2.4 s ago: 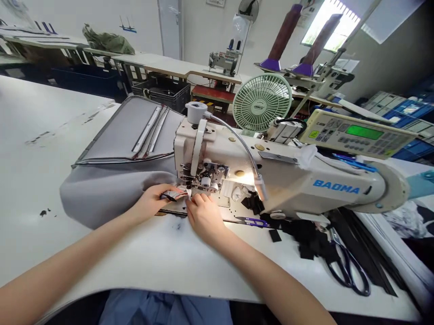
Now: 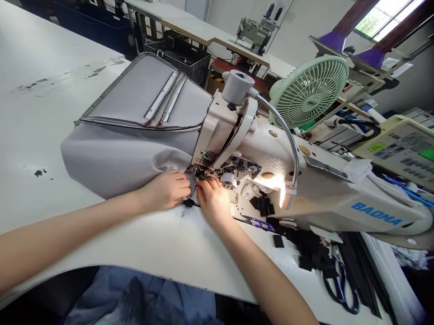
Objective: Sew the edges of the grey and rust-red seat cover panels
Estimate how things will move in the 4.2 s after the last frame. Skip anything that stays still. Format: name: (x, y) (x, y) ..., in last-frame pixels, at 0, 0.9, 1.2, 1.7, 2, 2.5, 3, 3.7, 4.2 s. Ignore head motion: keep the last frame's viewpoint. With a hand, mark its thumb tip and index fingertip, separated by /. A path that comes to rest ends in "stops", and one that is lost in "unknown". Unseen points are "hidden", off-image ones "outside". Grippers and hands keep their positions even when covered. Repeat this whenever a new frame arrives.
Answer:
grey and rust-red seat cover: (136, 135) (137, 136) (138, 135) (139, 136) (142, 128) (144, 129) (149, 131) outside outside
left hand: (187, 193)/(182, 197) (187, 196)/(184, 200) (187, 195)/(186, 197) (186, 191)/(188, 194) (190, 181)/(191, 183) (189, 184)/(190, 185) (191, 183)/(194, 179) unknown
right hand: (199, 188)/(197, 186) (200, 186)/(199, 189) (196, 187)/(196, 190) (196, 194)/(194, 191) (199, 189)/(197, 182) (200, 189)/(198, 183) (203, 187)/(199, 181) (171, 172)/(171, 165) (124, 182)/(137, 179)

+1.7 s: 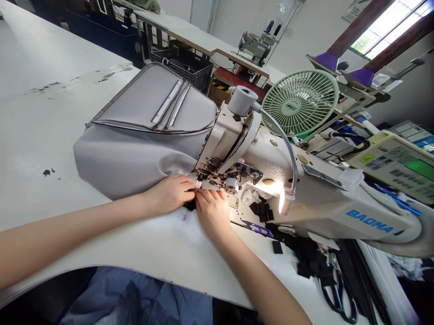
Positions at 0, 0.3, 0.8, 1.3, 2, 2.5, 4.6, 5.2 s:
grey and rust-red seat cover: (146, 140) (149, 132) (151, 134) (155, 135) outside outside outside outside
left hand: (188, 194)/(190, 197) (193, 185)/(193, 186) (191, 188)/(192, 188) (193, 187)/(196, 183) unknown
right hand: (198, 197)/(196, 195) (201, 192)/(199, 186) (202, 193)/(199, 186) (205, 191)/(201, 185) (176, 175)/(175, 169) (132, 183)/(142, 181) (167, 233)/(166, 218) (173, 238)/(147, 206)

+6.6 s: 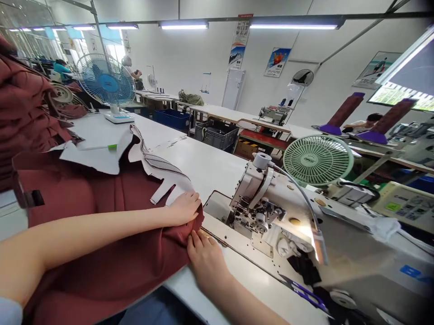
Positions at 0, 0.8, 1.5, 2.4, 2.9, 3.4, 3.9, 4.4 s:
grey and rust-red seat cover: (112, 221) (146, 212) (145, 212) (117, 213) (120, 209) (148, 204) (168, 197) (169, 196)
small black fabric tab: hidden hidden (301, 268) (247, 256) (204, 227) (217, 224) (227, 219) (227, 219)
left hand: (198, 212)/(197, 205) (198, 239)/(206, 227) (201, 244)/(206, 226) (203, 240)/(209, 223) (203, 234)/(206, 224) (216, 225)/(216, 221) (225, 223)/(226, 216) (224, 219)/(227, 215)
right hand: (191, 254)/(189, 238) (225, 270)/(219, 248) (303, 279)/(299, 275) (246, 257)/(249, 256) (211, 241)/(205, 234) (216, 255)/(211, 254) (227, 251)/(225, 252) (227, 247)/(226, 251)

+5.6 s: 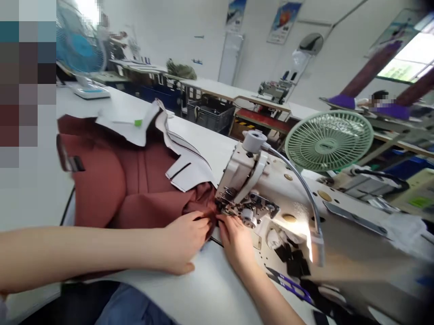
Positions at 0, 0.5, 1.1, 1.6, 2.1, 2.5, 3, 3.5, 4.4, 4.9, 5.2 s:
grey and rust-red seat cover: (139, 185) (141, 177) (139, 179) (137, 183) (134, 181) (133, 185) (162, 190) (166, 201) (145, 185) (140, 183) (140, 184)
small black fabric tab: hidden hidden hidden hidden hidden hidden hidden outside (229, 258) (214, 216) (213, 212)
left hand: (203, 250)/(208, 231) (212, 215)/(204, 216) (209, 225)/(201, 228) (199, 231)/(183, 235) (205, 224)/(204, 223) (207, 224)/(208, 223) (205, 227)/(208, 224) (204, 230)/(207, 224) (207, 225)/(206, 221) (206, 219)/(210, 217) (205, 214)/(208, 214)
right hand: (222, 223)/(215, 219) (218, 220)/(212, 222) (217, 218)/(214, 223) (212, 220)/(210, 226) (209, 249)/(201, 233) (207, 252)/(200, 234) (276, 298)/(268, 274) outside (239, 265)/(233, 266) (216, 231)/(208, 226) (209, 226)/(206, 227)

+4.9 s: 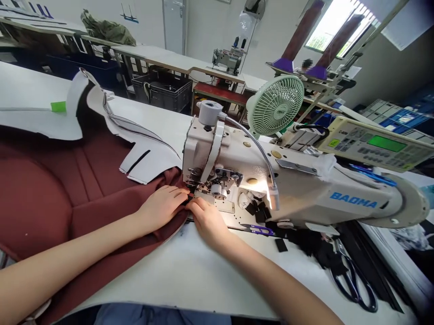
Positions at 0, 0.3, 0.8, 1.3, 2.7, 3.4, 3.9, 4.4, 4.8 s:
grey and rust-red seat cover: (85, 190) (84, 190) (141, 200) (114, 196) (84, 187) (87, 173) (81, 173) (54, 230) (113, 266)
left hand: (182, 203)/(186, 200) (180, 199)/(184, 198) (180, 207)/(184, 202) (184, 204)/(188, 202) (187, 198)/(185, 193) (186, 186)/(189, 182) unknown
right hand: (194, 210)/(186, 209) (186, 209)/(184, 210) (187, 219)/(184, 225) (189, 230)/(187, 227) (198, 220)/(190, 215) (192, 215)/(185, 202) (174, 219)/(170, 209) outside outside

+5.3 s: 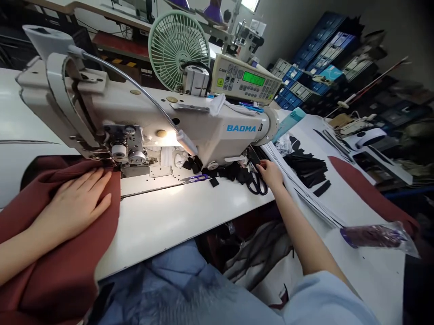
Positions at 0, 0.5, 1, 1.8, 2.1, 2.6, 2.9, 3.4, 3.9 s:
grey and rust-red seat cover: (51, 239) (53, 241) outside outside outside outside outside outside outside
long black strip: (255, 159) (323, 167) (106, 249) (104, 233) (104, 234) (107, 229) (115, 217) (114, 200) (112, 201)
left hand: (106, 193)/(107, 173) (106, 193)/(106, 173) (101, 185)/(112, 176) (103, 180)/(116, 171) (103, 180)/(116, 171) (104, 178)/(114, 168) (107, 167)/(110, 161) (107, 155)/(113, 153) (108, 159)/(116, 153)
right hand: (257, 165)/(257, 163) (267, 166)/(269, 168) (116, 197)/(114, 200) (116, 205)/(116, 216) (117, 205)/(117, 215) (119, 203)/(118, 210) (121, 190)/(122, 196) (122, 184)/(122, 189) (116, 188)/(117, 192)

